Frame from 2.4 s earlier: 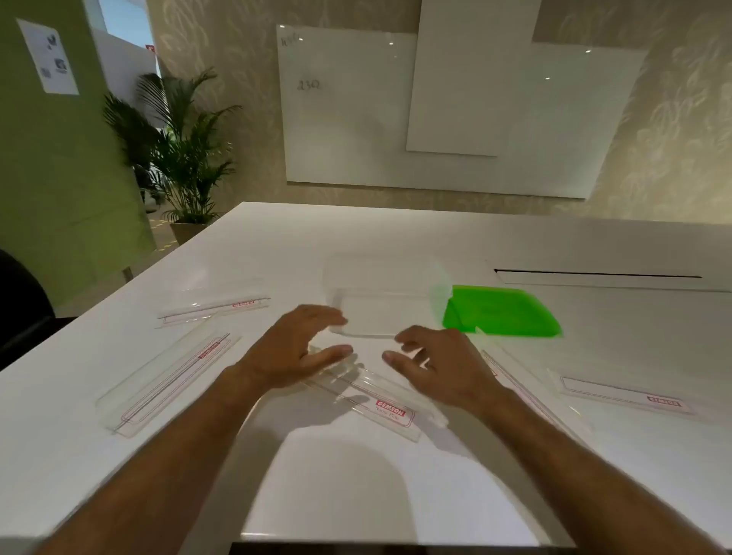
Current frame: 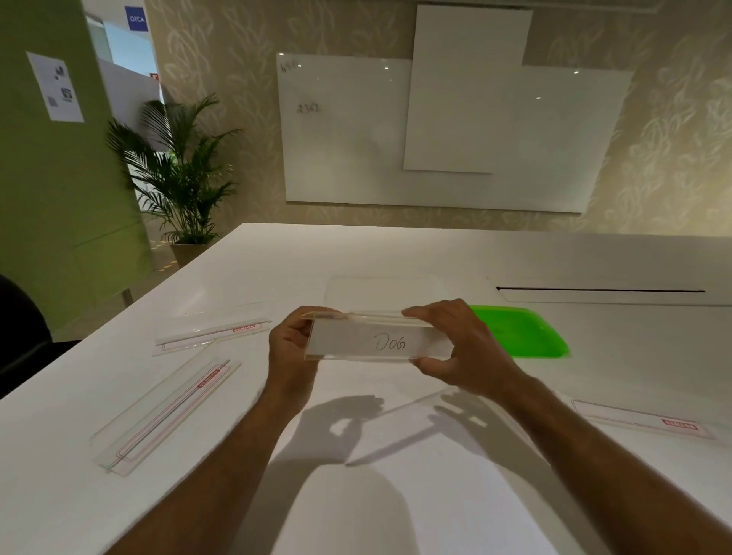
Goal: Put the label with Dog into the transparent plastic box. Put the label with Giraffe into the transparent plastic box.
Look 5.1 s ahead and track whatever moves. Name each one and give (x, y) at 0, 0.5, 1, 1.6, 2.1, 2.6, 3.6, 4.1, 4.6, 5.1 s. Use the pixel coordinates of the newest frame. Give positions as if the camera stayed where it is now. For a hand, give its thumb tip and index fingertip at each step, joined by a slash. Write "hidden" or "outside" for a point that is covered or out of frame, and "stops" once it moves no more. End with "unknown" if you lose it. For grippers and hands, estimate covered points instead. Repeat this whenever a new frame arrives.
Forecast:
clear label stand marked Dog: (375, 339) (389, 308) (383, 278) (386, 326) stops
clear label stand marked Giraffe: (213, 330) (213, 330) (213, 330) (213, 330) (213, 330) (213, 330) (213, 330) (213, 330) (209, 326) (205, 307)
left hand: (336, 334)/(342, 319) (351, 313)/(338, 287) (351, 286)/(351, 264) (357, 324)/(354, 315) (346, 334)/(348, 321) (369, 285)/(359, 267) (217, 304)/(177, 257) (179, 321)/(165, 290) (168, 327)/(168, 325) (157, 308)/(156, 318)
right hand: (414, 358)/(407, 310) (424, 329)/(416, 283) (420, 298)/(411, 268) (423, 327)/(413, 318) (426, 345)/(419, 328) (388, 285)/(394, 259) (270, 294)/(285, 246) (244, 304)/(248, 274) (259, 320)/(255, 312) (260, 304)/(259, 298)

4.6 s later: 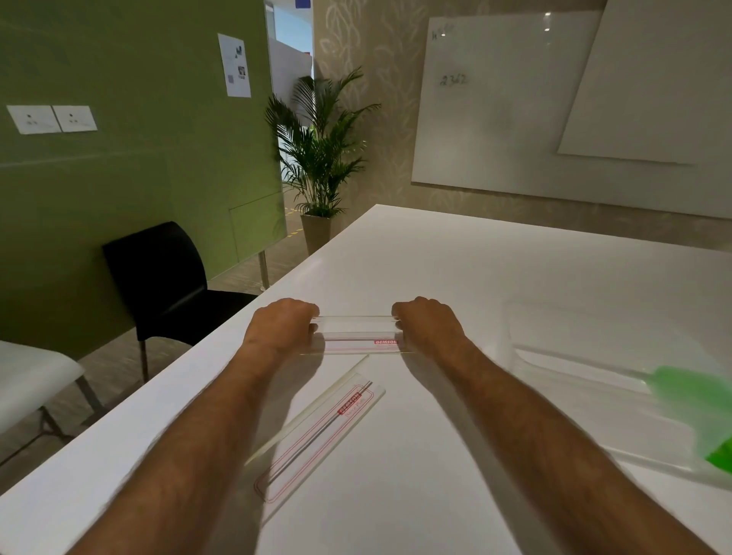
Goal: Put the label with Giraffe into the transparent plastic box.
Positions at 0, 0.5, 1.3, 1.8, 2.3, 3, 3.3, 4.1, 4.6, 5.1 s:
clear label stand marked Giraffe: (356, 338) (361, 321) (399, 303) (417, 307) (454, 299) (585, 322) (609, 324) (590, 367) (581, 371) (575, 373)
left hand: (311, 324)/(310, 321) (307, 307)/(304, 318) (330, 282)/(331, 275) (405, 315)/(385, 269) (482, 303)/(445, 261) (534, 322)/(501, 285) (553, 323)/(551, 295) (535, 360)/(541, 335) (527, 363)/(535, 341) (586, 315)/(572, 280)
right hand: (405, 336)/(402, 324) (416, 321)/(414, 313) (461, 325)/(450, 280) (434, 338)/(427, 255) (477, 347)/(469, 255) (626, 362)/(609, 299) (659, 367)/(644, 315) (636, 383)/(622, 360) (627, 385)/(611, 362) (620, 315)/(632, 284)

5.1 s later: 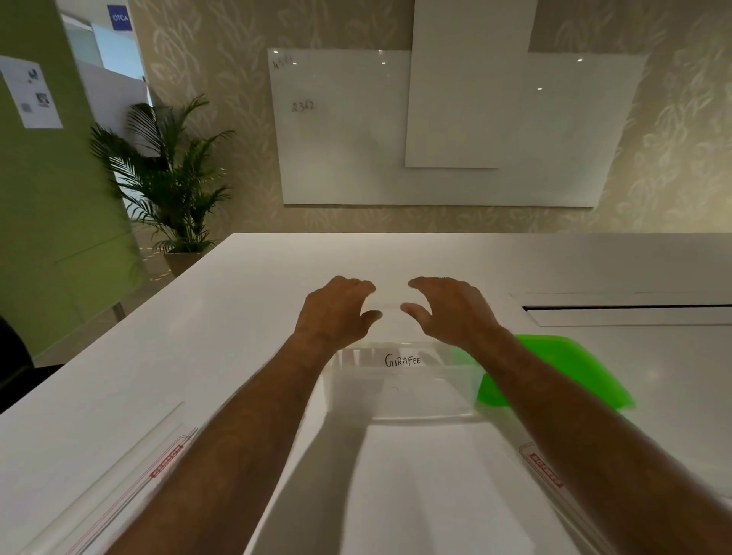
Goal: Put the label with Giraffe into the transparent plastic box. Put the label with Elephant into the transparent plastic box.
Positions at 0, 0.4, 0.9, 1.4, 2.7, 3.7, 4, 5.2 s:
clear label stand marked Elephant: (118, 486) (118, 486) (118, 486) hidden (161, 464) (208, 380) (208, 395) (257, 371)
left hand: (380, 310)/(369, 282) (373, 314)/(335, 252) (323, 341)/(271, 272) (201, 390)/(126, 323) (115, 477)/(106, 472) (130, 416)/(123, 427) (154, 405)/(145, 404) (179, 400)/(166, 373)
right hand: (403, 304)/(412, 277) (400, 308)/(431, 249) (376, 335)/(410, 267) (261, 381)/(291, 297) (193, 425)/(187, 424) (223, 444)/(258, 328) (209, 460)/(217, 347) (310, 395)/(305, 330)

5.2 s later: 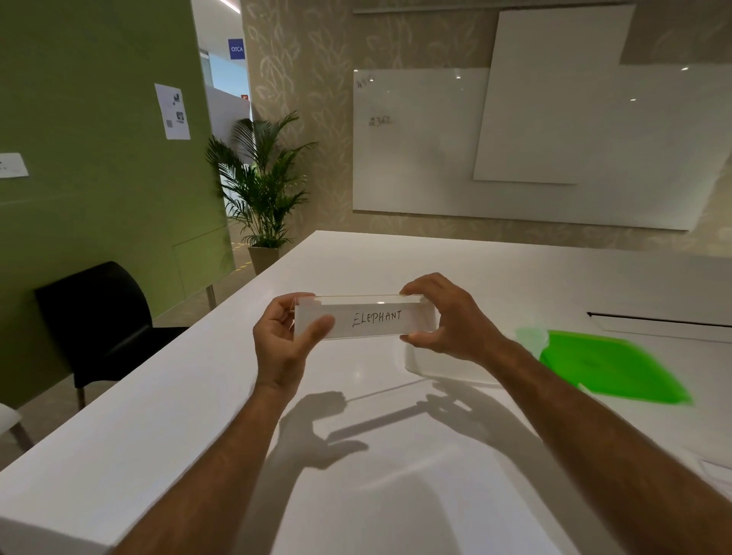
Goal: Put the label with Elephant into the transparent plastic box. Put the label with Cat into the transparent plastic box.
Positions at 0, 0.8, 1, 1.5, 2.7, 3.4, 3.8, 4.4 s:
clear label stand marked Elephant: (365, 317) (449, 299) (463, 299) (468, 321) (466, 352) (473, 353) stops
left hand: (328, 317)/(315, 303) (420, 302)/(414, 285) (429, 302)/(429, 284) (435, 324)/(432, 309) (431, 351)/(432, 341) (470, 302)/(443, 248) (471, 314)/(439, 256) (558, 355)/(530, 285)
right hand: (403, 338)/(402, 291) (491, 327)/(485, 289) (504, 322)/(494, 293) (510, 332)/(500, 318) (507, 342)/(490, 340) (484, 299)/(510, 249) (497, 315)/(530, 260) (602, 357)/(652, 293)

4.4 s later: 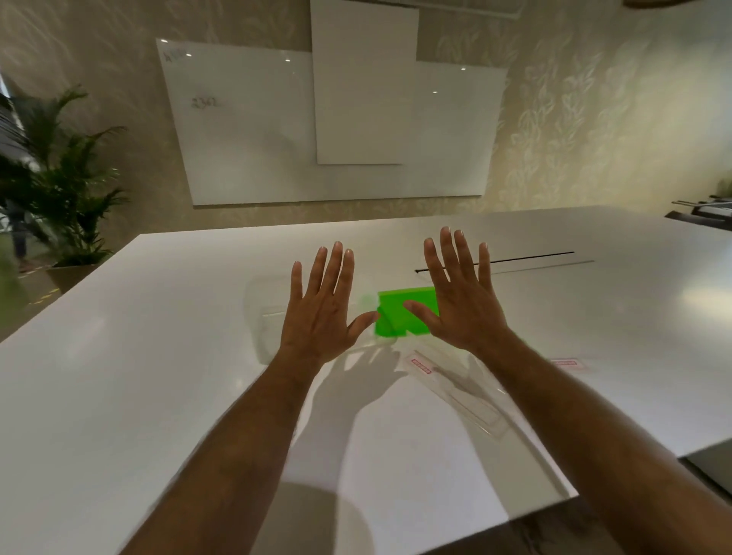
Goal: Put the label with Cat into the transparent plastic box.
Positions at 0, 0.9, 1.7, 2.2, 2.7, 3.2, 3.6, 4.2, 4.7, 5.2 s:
clear label stand marked Cat: (457, 391) (462, 392) (449, 358) (427, 362) (399, 339) (374, 312) (337, 289) (308, 279) (306, 299) (307, 311)
left hand: (379, 310)/(349, 255) (436, 361)/(444, 355) (404, 342)/(407, 342) (405, 329)/(397, 332) (387, 333)/(395, 308) (362, 326)/(337, 292) (313, 305)/(295, 278) (279, 291)/(279, 270) (277, 311)/(274, 295) (275, 325)/(276, 304)
right hand: (410, 303)/(434, 245) (476, 380)/(489, 388) (474, 319)/(468, 328) (430, 366)/(420, 307) (424, 349)/(411, 309) (401, 325)/(391, 287) (366, 308)/(358, 269) (345, 285)/(329, 272) (339, 297)/(327, 292) (337, 310)/(326, 299)

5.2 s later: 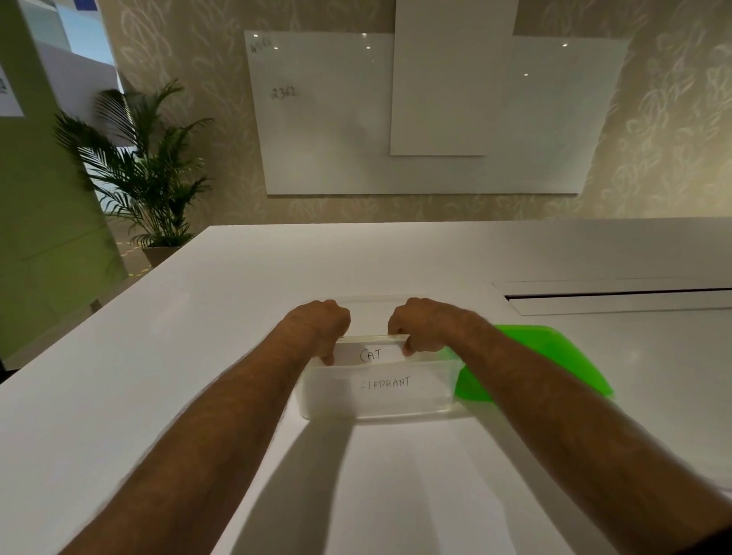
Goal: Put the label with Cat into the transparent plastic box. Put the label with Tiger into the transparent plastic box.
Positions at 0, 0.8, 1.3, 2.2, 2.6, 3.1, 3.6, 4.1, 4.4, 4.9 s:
left hand: (327, 363)/(331, 334) (385, 305)/(352, 246) (398, 339)/(352, 263) (609, 410)/(561, 316) (664, 457)/(628, 377) (661, 460)/(640, 450) (619, 442)/(625, 439) (537, 400)/(557, 407) (552, 386)/(538, 396) (550, 409)/(542, 413)
right hand: (406, 351)/(392, 332) (393, 300)/(424, 237) (408, 348)/(447, 273) (671, 414)/outside outside outside outside (703, 455)/outside (649, 469)/outside (571, 454)/(580, 380)

